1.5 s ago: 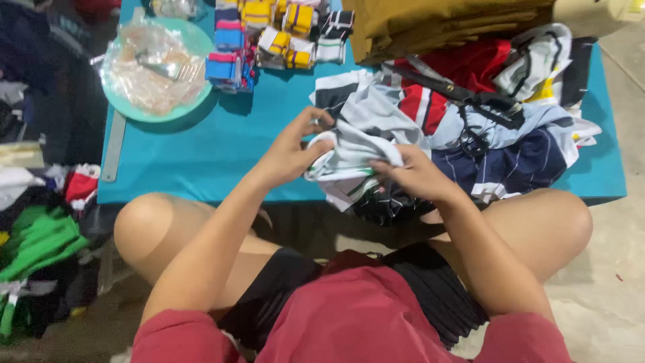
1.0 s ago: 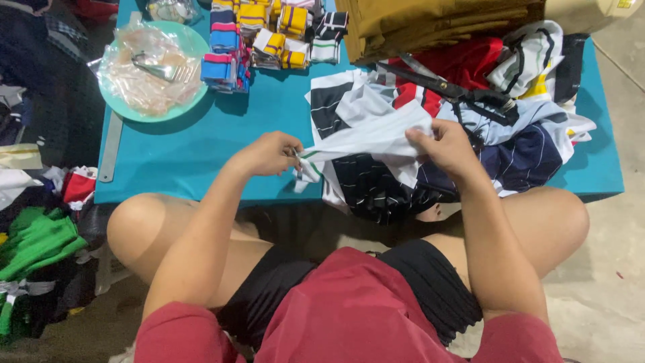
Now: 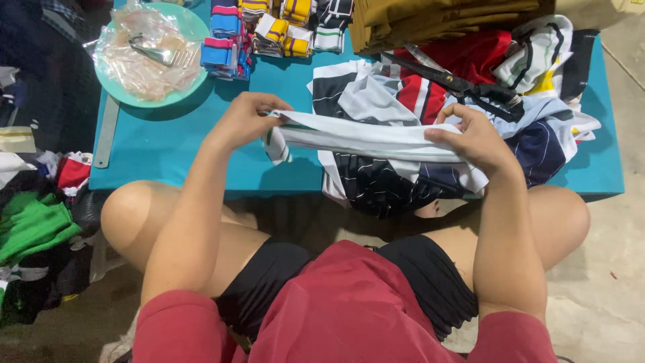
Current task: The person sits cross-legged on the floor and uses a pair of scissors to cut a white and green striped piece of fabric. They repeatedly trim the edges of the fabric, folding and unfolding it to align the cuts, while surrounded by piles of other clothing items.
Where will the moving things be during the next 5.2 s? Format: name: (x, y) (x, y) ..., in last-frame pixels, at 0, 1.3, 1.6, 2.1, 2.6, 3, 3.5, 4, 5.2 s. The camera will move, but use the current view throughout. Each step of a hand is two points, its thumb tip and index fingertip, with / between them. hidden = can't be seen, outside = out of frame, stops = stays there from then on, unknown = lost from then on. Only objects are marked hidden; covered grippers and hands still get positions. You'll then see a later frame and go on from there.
white fabric with green stripes: (358, 139) (364, 137) (334, 130) (339, 116) (342, 139) (349, 134) (362, 104) stops
left hand: (285, 122)/(294, 110) (315, 206)/(325, 191) (339, 210)/(348, 200) (358, 179)/(367, 144) (349, 97)/(344, 71) (355, 69)/(338, 69) (351, 85)/(340, 82) (356, 68)/(332, 87) (370, 193)/(383, 178)
right hand: (429, 138)/(439, 128) (382, 73)/(376, 82) (324, 67)/(325, 35) (375, 165)/(366, 175) (373, 179)/(368, 162) (376, 172)/(366, 133) (386, 154)/(393, 118) (383, 147)/(389, 116) (455, 99)/(469, 73)

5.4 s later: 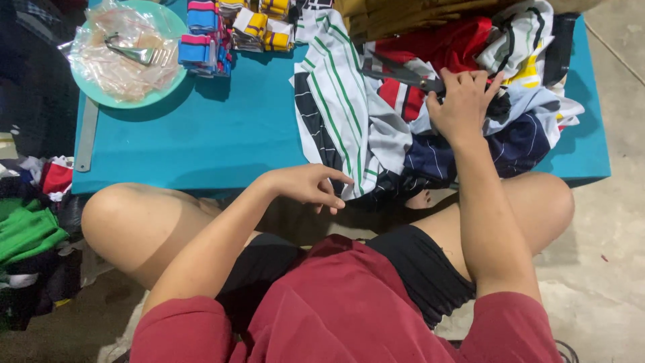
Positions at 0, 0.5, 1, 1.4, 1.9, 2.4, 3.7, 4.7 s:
large black scissors: (431, 85) (442, 86) (447, 91) (442, 95) (469, 75) (345, 140) (273, 157) (415, 105)
black-framed eyeglasses: hidden hidden hidden hidden (406, 160) (326, 199) hidden hidden
left hand: (342, 206)/(355, 185) (342, 180)/(350, 161) (340, 168)/(346, 153) (340, 170)/(345, 155) (347, 168)/(349, 155) (337, 149)/(337, 130) (238, 105)/(275, 126) (345, 137)/(333, 138)
right hand: (431, 92)/(443, 69) (441, 101)/(456, 87) (453, 111)/(463, 96) (443, 113)/(458, 99) (440, 100)/(460, 88) (339, 148)/(343, 140) (306, 201)/(304, 186) (400, 148)/(422, 119)

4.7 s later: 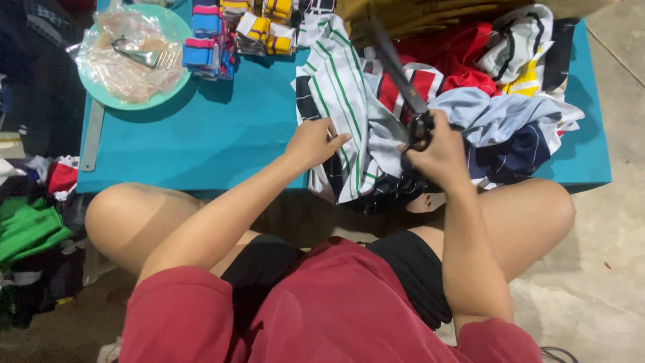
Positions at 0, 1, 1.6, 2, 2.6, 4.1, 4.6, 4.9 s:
white fabric with green stripes: (340, 101) (333, 105) (345, 85) (354, 84) (334, 91) (339, 84) (336, 75) (336, 81)
large black scissors: (415, 106) (491, 73) (487, 75) (451, 98) (397, 93) (386, 83) (395, 76) (398, 82)
left hand: (346, 137)/(334, 138) (334, 114)/(328, 107) (372, 65)/(361, 75) (344, 84)/(341, 88) (304, 89)/(302, 81) (336, 60)/(323, 60) (327, 76)/(319, 86) (330, 96)/(328, 68)
right hand: (400, 149)/(422, 120) (450, 113)/(482, 90) (450, 110)/(483, 91) (415, 116)/(442, 101) (365, 120)/(389, 103) (367, 119)/(391, 99) (371, 108)/(394, 88) (373, 111)/(397, 91)

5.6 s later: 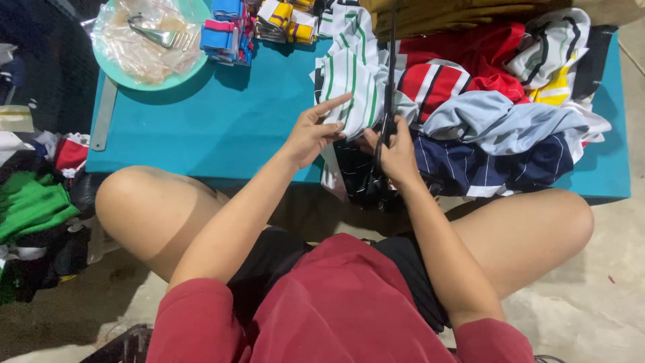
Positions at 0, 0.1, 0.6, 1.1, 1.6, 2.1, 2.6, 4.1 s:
white fabric with green stripes: (352, 76) (353, 77) (363, 86) (363, 91) (349, 88) (341, 82) (345, 82) (348, 88)
large black scissors: (388, 113) (387, 113) (430, 93) (445, 132) (317, 143) (313, 143) (325, 150) (394, 163)
left hand: (344, 124)/(349, 94) (350, 127)/(355, 98) (360, 139)/(372, 121) (363, 132)/(376, 124) (325, 115)/(327, 126) (323, 124)/(321, 133) (330, 110)/(339, 136) (337, 135)/(349, 130)
right hand: (363, 130)/(387, 113) (356, 130)/(371, 119) (399, 127)/(427, 109) (456, 160)/(440, 148) (355, 234)/(341, 195) (416, 211)/(413, 164) (340, 204)/(344, 174) (418, 195)/(388, 167)

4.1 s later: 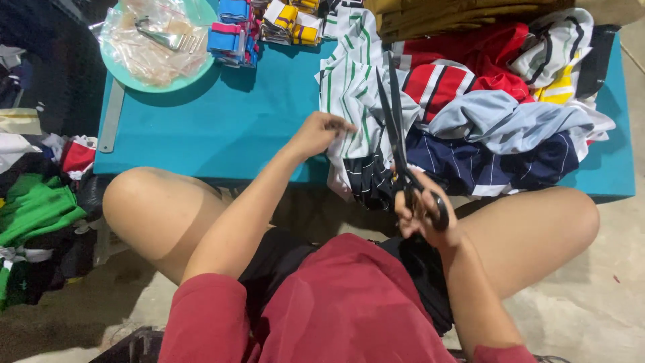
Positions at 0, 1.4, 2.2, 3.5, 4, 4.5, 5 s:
large black scissors: (400, 161) (368, 187) stops
left hand: (342, 135)/(354, 130) (359, 137)/(365, 101) (364, 145)/(366, 99) (369, 151)/(369, 101) (366, 147)/(366, 98) stops
right hand: (426, 192)/(394, 165) (374, 238)/(359, 208) (369, 236)/(362, 207) (368, 235)/(364, 204) (365, 234)/(365, 207) (368, 234)/(363, 205) (361, 233)/(364, 204)

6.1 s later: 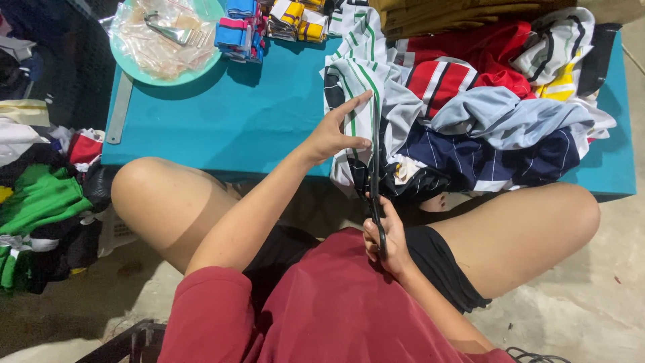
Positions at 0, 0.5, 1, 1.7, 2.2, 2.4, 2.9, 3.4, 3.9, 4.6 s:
left hand: (371, 145)/(370, 92) (369, 126)/(367, 92) (371, 139)/(369, 91) (374, 147)/(371, 90) (366, 126)/(366, 92) (366, 133)/(366, 91) (373, 145)/(371, 91) (369, 135)/(368, 93) (370, 143)/(367, 91) (371, 146)/(367, 91)

